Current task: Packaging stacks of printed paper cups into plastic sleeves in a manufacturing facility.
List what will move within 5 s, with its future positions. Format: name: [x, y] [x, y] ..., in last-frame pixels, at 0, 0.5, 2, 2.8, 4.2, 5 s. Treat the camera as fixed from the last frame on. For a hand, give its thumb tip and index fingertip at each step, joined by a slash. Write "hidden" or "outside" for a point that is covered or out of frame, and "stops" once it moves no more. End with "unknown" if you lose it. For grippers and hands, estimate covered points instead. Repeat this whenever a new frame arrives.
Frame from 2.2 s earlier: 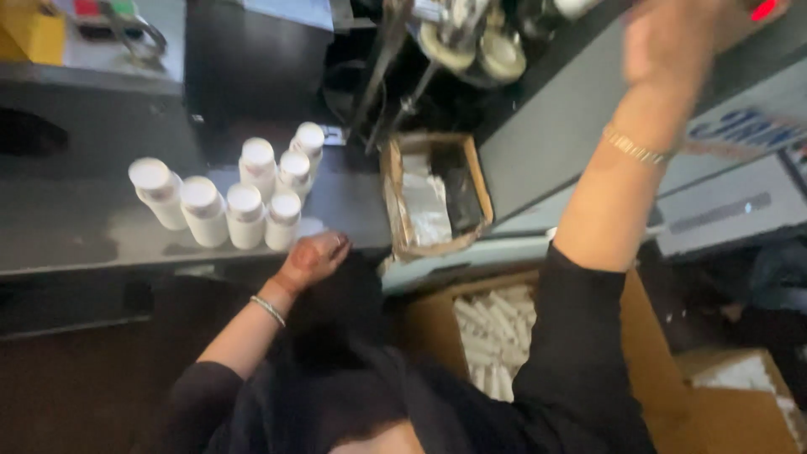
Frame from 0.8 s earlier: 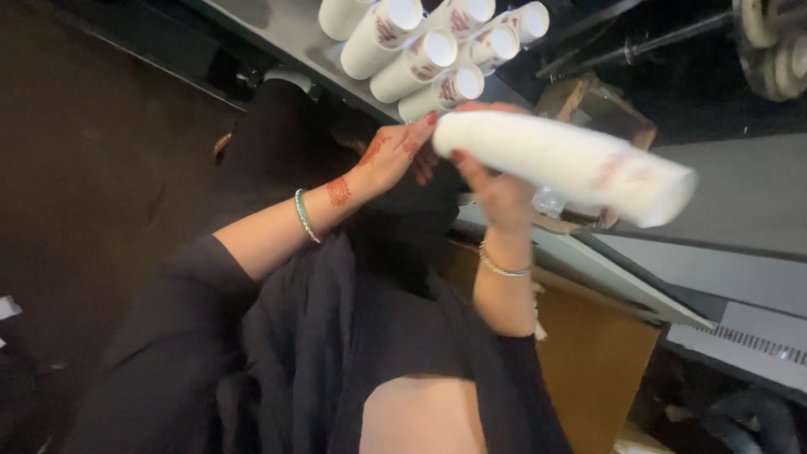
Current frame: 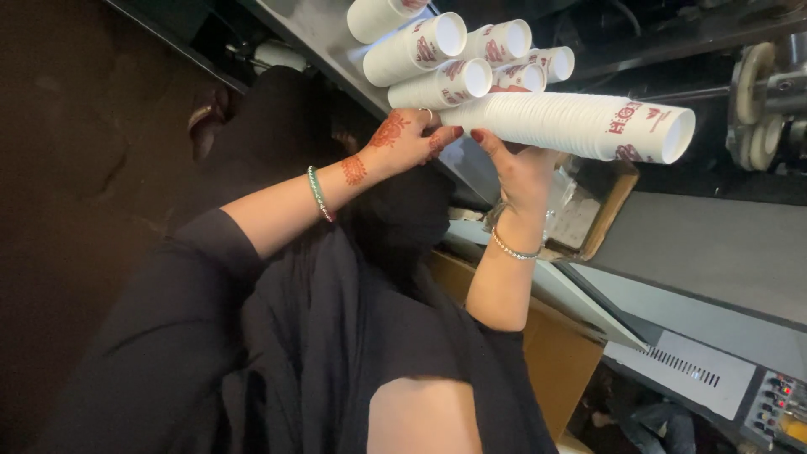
stack of printed paper cups: [567, 126] [655, 177] [512, 145] [504, 144] stops
clear plastic sleeve: hidden hidden hidden hidden [471, 224] [458, 243]
left hand: [460, 129]/[436, 150] [452, 136]/[426, 152] [474, 157]/[452, 172] [441, 175]/[415, 188] [470, 159]/[461, 191] [473, 195]/[482, 184]
right hand: [471, 133]/[509, 95] [514, 146]/[551, 116] [486, 152]/[525, 134] [504, 131]/[526, 121] [501, 223]/[488, 224] [475, 204]/[471, 195]

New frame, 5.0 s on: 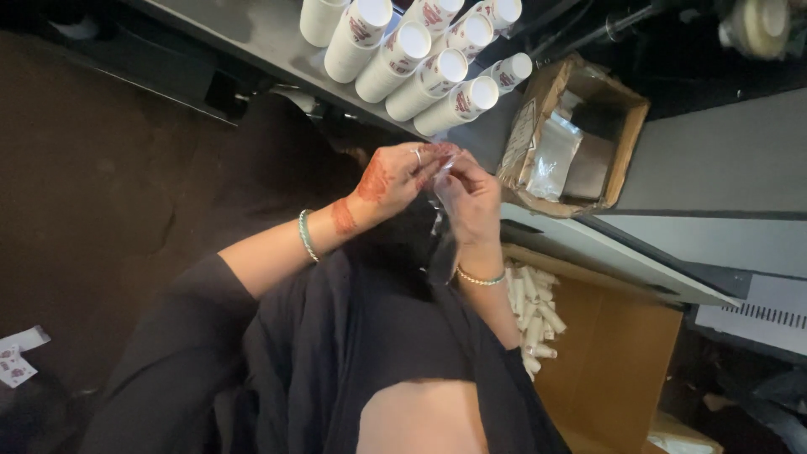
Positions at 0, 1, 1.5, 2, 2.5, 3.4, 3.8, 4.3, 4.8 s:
stack of printed paper cups: [456, 107] [456, 107] [456, 107] [443, 137] [427, 228] [548, 262] hidden hidden hidden
clear plastic sleeve: [440, 214] [449, 225] [497, 185] [498, 126] [423, 226] [545, 262] hidden hidden hidden
left hand: [441, 163]/[448, 151] [442, 176]/[427, 191] [460, 153]/[465, 147] [412, 129]/[414, 132] [435, 147]/[438, 140] [449, 187]/[449, 186] [443, 182]/[436, 184] [448, 183]/[441, 185] [452, 194]/[443, 198]
right hand: [447, 172]/[444, 166] [448, 179]/[450, 181] [508, 130]/[506, 128] [449, 127]/[455, 123] [454, 161]/[457, 160] [561, 257]/[570, 254] [548, 150]/[553, 143] [589, 150]/[588, 147] [603, 125]/[604, 124]

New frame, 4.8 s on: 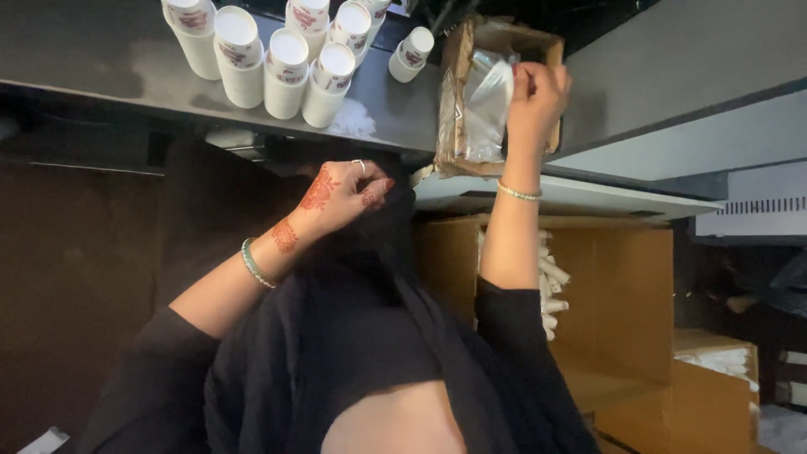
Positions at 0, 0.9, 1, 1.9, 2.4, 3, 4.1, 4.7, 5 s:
stack of printed paper cups: [348, 28] [348, 28] [348, 28] [348, 28] [348, 28] [348, 28] [346, 92] [341, 101] [341, 101]
clear plastic sleeve: [489, 101] [492, 66] [491, 75] [484, 77] [503, 84] [399, 164] [366, 220] [402, 228] [396, 229]
left hand: [388, 181]/[384, 187] [368, 179]/[364, 185] [367, 178]/[363, 184] [364, 185]/[362, 186] [372, 174]/[367, 180] [377, 132]/[384, 125] [368, 195]/[365, 192] [365, 184]/[368, 175] [376, 192]/[366, 206]
right hand: [518, 72]/[519, 70] [480, 105]/[477, 88] [484, 110]/[483, 92] [471, 107]/[466, 96] [527, 72]/[523, 62] [416, 160]/[410, 158] [374, 109]/[387, 90] [405, 182]/[402, 187] [375, 181]/[383, 183]

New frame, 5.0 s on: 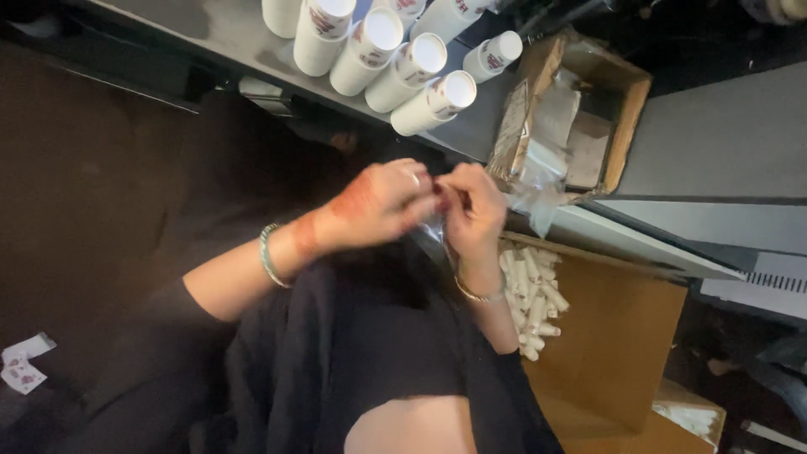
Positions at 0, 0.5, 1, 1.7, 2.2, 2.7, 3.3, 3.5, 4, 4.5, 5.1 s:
stack of printed paper cups: [432, 103] [432, 103] [428, 176] [413, 274] [550, 301] hidden hidden hidden hidden hidden hidden
clear plastic sleeve: [438, 233] [510, 129] [428, 189] [412, 272] [550, 301] hidden hidden hidden hidden hidden hidden
clear plastic sleeve: hidden hidden hidden hidden hidden [561, 94] [553, 145] [476, 238] [444, 254] [455, 244] [458, 184]
left hand: [434, 195]/[419, 206] [434, 103]/[443, 101] [401, 135]/[400, 127] [446, 249]/[446, 216] [280, 190]/[271, 186] [301, 214]/[296, 219] [326, 184]/[324, 183] [414, 194]/[416, 184] [438, 205]/[432, 215] [460, 216]/[461, 219] [435, 171]/[433, 170]
right hand: [436, 183]/[441, 186] [482, 88]/[490, 75] [441, 119]/[447, 116] [448, 257]/[456, 232] [614, 239]/[616, 236] [551, 113]/[550, 105] [598, 163]/[596, 158] [521, 240]/[516, 232] [502, 262]/[486, 247] [476, 233]/[466, 235] [464, 147]/[461, 147]

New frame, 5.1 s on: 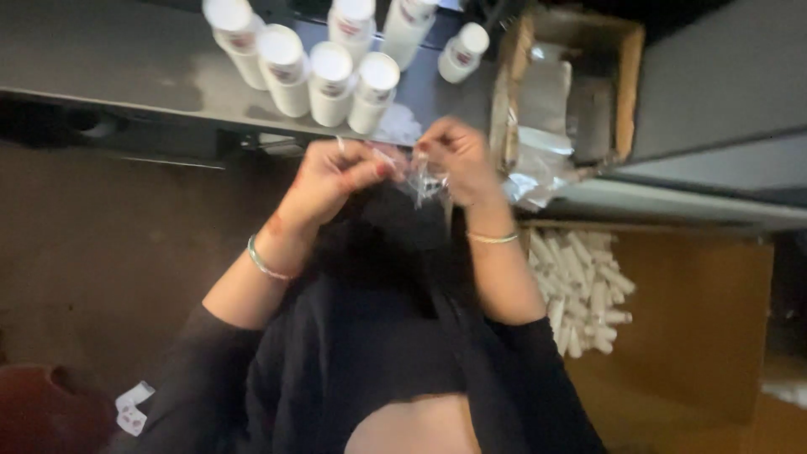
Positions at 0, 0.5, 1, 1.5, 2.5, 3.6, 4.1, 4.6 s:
stack of printed paper cups: [372, 93] [383, 130] [394, 242] [463, 232] hidden hidden hidden hidden
stack of printed paper cups: [407, 29] [407, 29] [407, 29] [407, 29] [407, 29] [380, 40] [335, 112] [335, 112]
clear plastic sleeve: [422, 183] [382, 125] [393, 238] [463, 232] hidden hidden hidden hidden
clear plastic sleeve: hidden hidden hidden hidden [532, 121] [377, 223] [385, 217] [389, 233]
left hand: [390, 176]/[390, 175] [349, 144]/[354, 145] [392, 163]/[397, 158] [427, 226]/[428, 211] [400, 185]/[400, 189] [384, 197]/[373, 196] [367, 203]/[386, 185] [369, 196]/[377, 198]
right hand: [425, 146]/[423, 147] [389, 127]/[385, 115] [404, 178]/[402, 172] [472, 251]/[486, 233] [550, 104]/[547, 97] [406, 34]/[401, 20] [394, 139]/[385, 121] [412, 195]/[406, 196]

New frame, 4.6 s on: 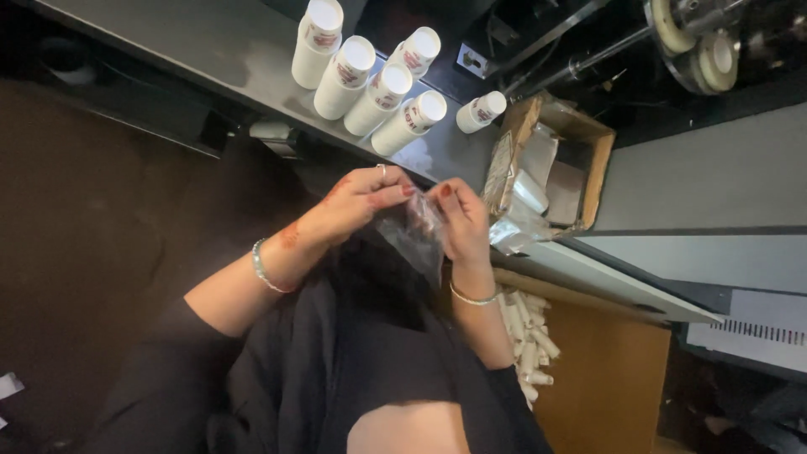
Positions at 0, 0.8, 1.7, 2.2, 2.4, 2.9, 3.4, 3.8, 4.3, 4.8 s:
stack of printed paper cups: [409, 124] [409, 124] [413, 261] [418, 261] [525, 279] hidden hidden hidden hidden hidden
stack of printed paper cups: [414, 53] [414, 53] [414, 53] [414, 53] [414, 53] [414, 53] [414, 53] [414, 53] [405, 55] [399, 125]
clear plastic sleeve: [417, 233] [452, 134] [411, 255] [412, 261] [520, 279] hidden hidden hidden hidden hidden
clear plastic sleeve: hidden hidden hidden hidden hidden [536, 149] [531, 189] [446, 212] [396, 218] [411, 217]
left hand: [409, 196]/[412, 201] [412, 119]/[420, 121] [417, 174]/[423, 171] [433, 242]/[432, 226] [420, 204]/[419, 203] [411, 199]/[405, 200] [423, 195]/[418, 203] [437, 182]/[438, 180] [403, 202]/[387, 204] [399, 205]/[407, 196]
right hand: [449, 204]/[441, 204] [459, 90]/[459, 89] [425, 193]/[421, 190] [433, 263]/[449, 249] [522, 269]/[534, 263] [528, 163]/[525, 162] [552, 180]/[548, 174] [467, 212]/[461, 206] [416, 63]/[427, 50] [422, 140]/[431, 121]

